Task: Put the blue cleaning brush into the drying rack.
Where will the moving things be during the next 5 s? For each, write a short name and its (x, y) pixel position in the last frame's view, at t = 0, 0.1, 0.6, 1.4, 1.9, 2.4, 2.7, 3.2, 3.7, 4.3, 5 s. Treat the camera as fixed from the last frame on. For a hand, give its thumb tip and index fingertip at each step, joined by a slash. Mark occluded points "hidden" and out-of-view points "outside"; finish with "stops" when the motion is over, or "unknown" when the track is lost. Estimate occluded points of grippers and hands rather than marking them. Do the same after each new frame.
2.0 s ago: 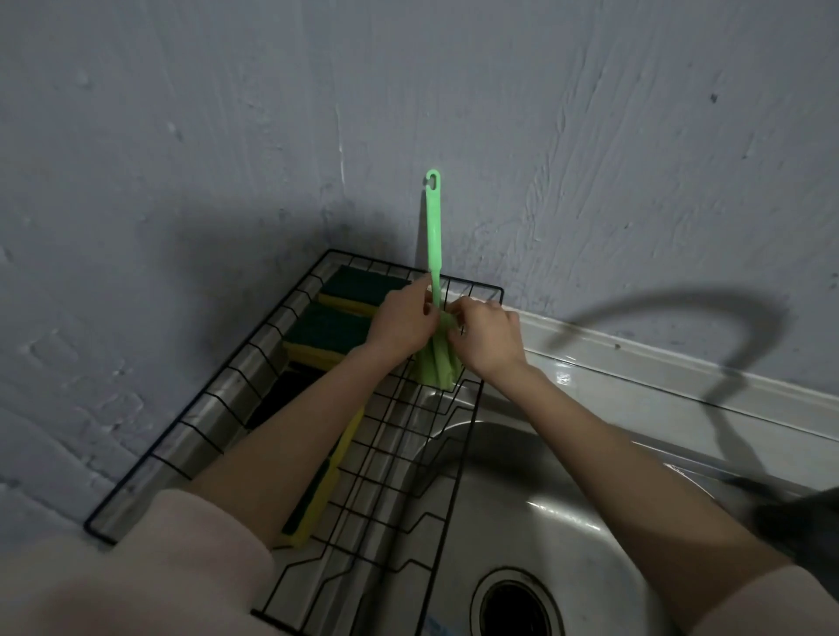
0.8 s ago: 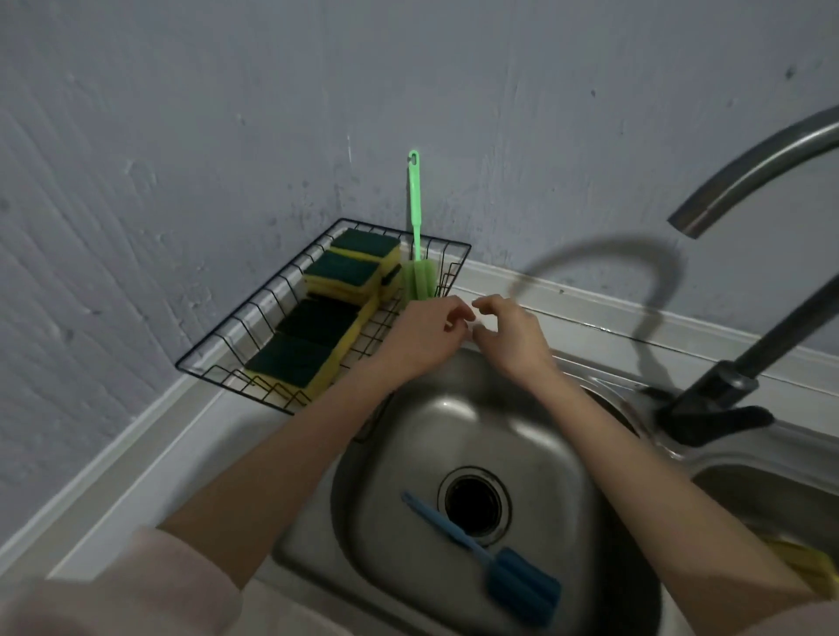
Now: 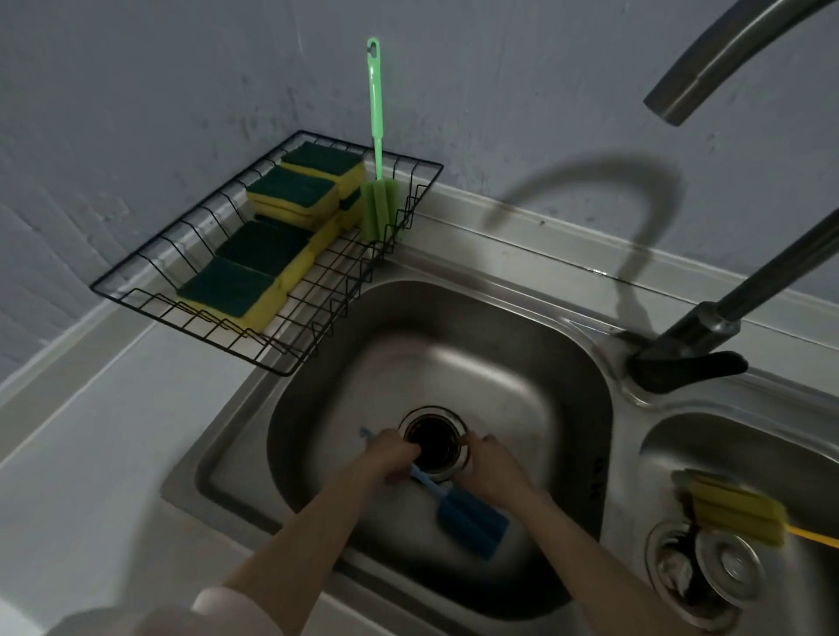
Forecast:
blue sponge brush: (434, 488) (434, 489) (437, 474) (444, 352) (369, 188) (332, 148) (351, 175) (354, 187) (343, 190) stops
left hand: (413, 452)/(409, 459) (414, 463)/(407, 471) (432, 455)/(429, 461) (447, 330)/(446, 322) (363, 162)/(370, 155) (321, 129)/(327, 128) (341, 160)/(346, 160) (349, 185)/(357, 175) (336, 174)/(341, 163) (350, 186)/(360, 165) (511, 372)/(510, 350)
right hand: (451, 476)/(460, 439) (448, 497)/(461, 456) (441, 497)/(452, 467) (449, 391)/(449, 361) (381, 254)/(379, 238) (333, 202)/(352, 188) (349, 210)/(370, 206) (347, 213)/(374, 218) (346, 209)/(371, 209) (390, 235)/(408, 214) (577, 405)/(566, 370)

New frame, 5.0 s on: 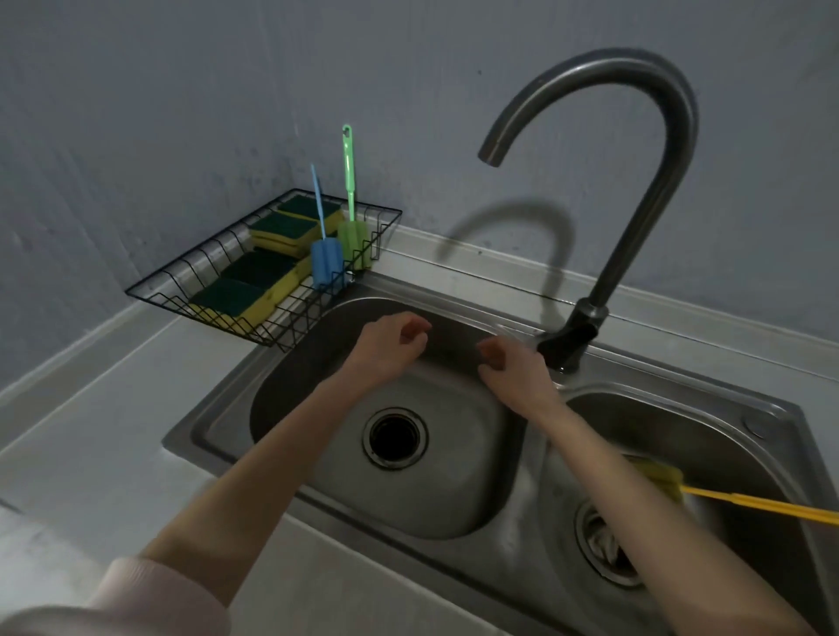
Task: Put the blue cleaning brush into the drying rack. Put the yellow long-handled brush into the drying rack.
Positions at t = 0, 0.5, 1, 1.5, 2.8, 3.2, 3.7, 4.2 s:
yellow long-handled sponge brush: (724, 496) (724, 496) (724, 496) (715, 500) (651, 382) (547, 347) (404, 265) (310, 181)
left hand: (428, 334)/(432, 324) (545, 393)/(547, 384) (641, 457)/(631, 427) (661, 500)/(649, 450) (615, 448)/(603, 417) (523, 426)/(506, 395) (388, 348)/(375, 316) (290, 248)/(284, 219)
right hand: (485, 367)/(479, 344) (599, 432)/(588, 418) (664, 477)/(657, 475) (685, 486)/(684, 489) (647, 396)/(645, 395) (540, 368)/(535, 358) (391, 285)/(392, 275) (292, 192)/(293, 190)

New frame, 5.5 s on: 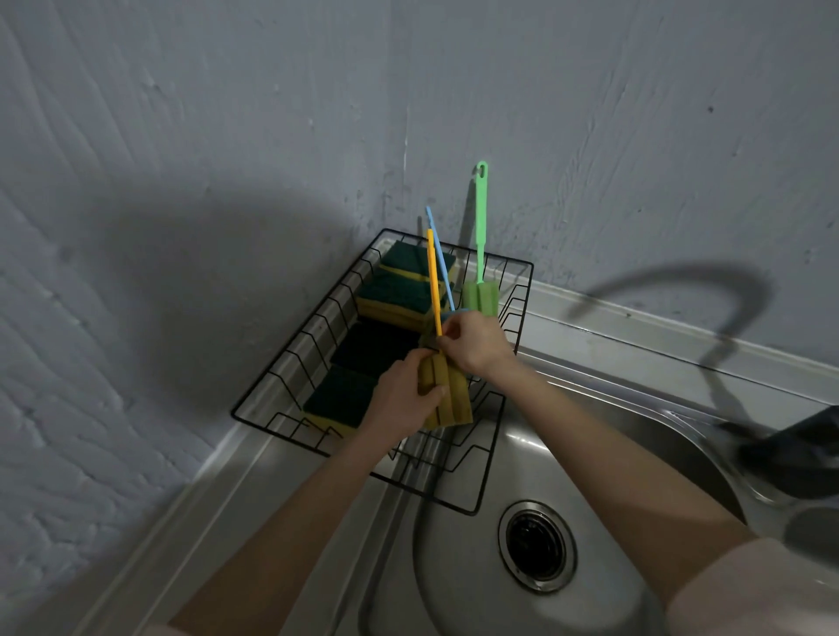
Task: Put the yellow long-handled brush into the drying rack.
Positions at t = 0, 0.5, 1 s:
left hand: (443, 385)/(431, 351) (440, 379)/(428, 345) (455, 355)/(445, 328)
right hand: (440, 335)/(438, 337) (440, 334)/(440, 328) (495, 321)/(484, 313)

